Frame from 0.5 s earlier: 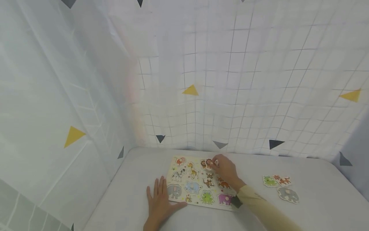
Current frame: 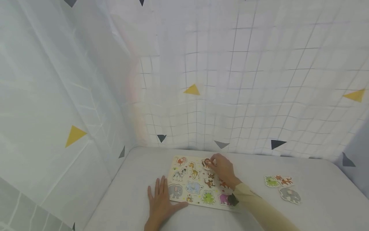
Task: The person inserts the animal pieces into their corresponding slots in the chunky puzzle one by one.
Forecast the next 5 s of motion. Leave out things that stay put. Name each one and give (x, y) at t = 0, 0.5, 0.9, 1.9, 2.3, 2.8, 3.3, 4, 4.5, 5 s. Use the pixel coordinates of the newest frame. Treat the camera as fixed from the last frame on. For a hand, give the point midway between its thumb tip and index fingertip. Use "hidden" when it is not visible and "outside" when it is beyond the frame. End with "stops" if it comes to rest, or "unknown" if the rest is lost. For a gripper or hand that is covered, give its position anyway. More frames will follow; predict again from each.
right hand: (213, 164) (214, 164) (213, 164) (213, 165) (213, 165) (212, 164) (212, 164) (212, 165) (219, 165) (230, 161)

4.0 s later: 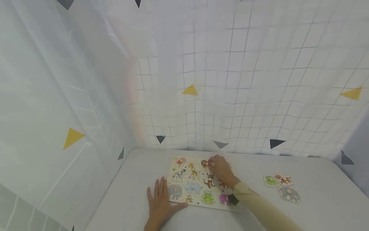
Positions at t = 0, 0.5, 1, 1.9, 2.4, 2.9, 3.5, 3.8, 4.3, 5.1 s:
green frog puzzle piece: (270, 181) (270, 181) (270, 181) hidden hidden (272, 181) (269, 180) (263, 178) (251, 178) (232, 176)
right hand: (212, 165) (218, 165) (229, 161) (256, 169) (272, 176) (278, 181) (276, 179) (269, 178) (257, 177) (238, 176)

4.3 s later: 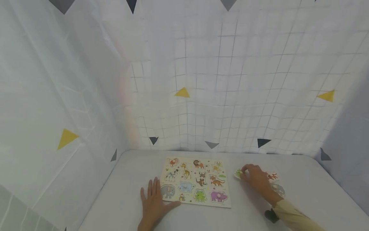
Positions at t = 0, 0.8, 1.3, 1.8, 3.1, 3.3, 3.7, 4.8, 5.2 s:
green frog puzzle piece: (240, 175) (223, 173) (217, 176) (207, 182) (200, 195) stops
right hand: (246, 174) (228, 174) (221, 175) (213, 181) (205, 193) (204, 194) (204, 195) (226, 184) (241, 182)

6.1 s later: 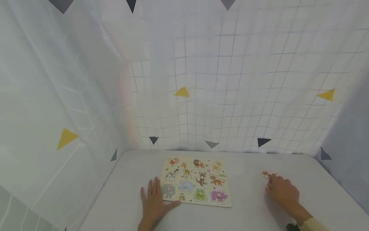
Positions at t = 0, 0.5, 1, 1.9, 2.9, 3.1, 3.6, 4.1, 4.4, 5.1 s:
gray elephant puzzle piece: (275, 189) (275, 189) (273, 188) (269, 185) (247, 178) (243, 177) (236, 174) (230, 174) (224, 174) (207, 175)
right hand: (274, 186) (280, 189) (281, 189) (276, 184) (252, 177) (247, 175) (240, 172) (234, 171) (227, 171) (210, 171)

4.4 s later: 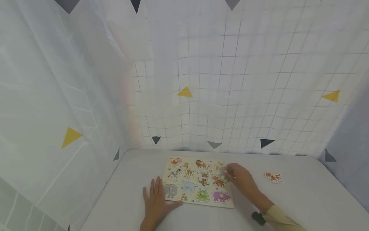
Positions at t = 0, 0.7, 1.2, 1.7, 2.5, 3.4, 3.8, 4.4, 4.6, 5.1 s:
gray elephant puzzle piece: (227, 175) (210, 176) (198, 179) (182, 182) (170, 188) (168, 192) stops
right hand: (230, 172) (212, 172) (200, 176) (184, 178) (175, 187) (172, 190) (172, 189) (172, 189) (173, 190) (177, 184)

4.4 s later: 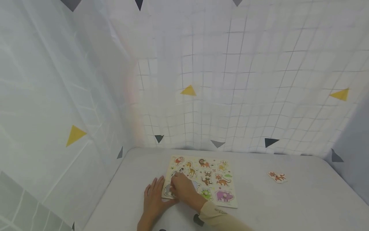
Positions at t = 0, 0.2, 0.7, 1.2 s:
right hand: (175, 188) (175, 189) (180, 183) (197, 171)

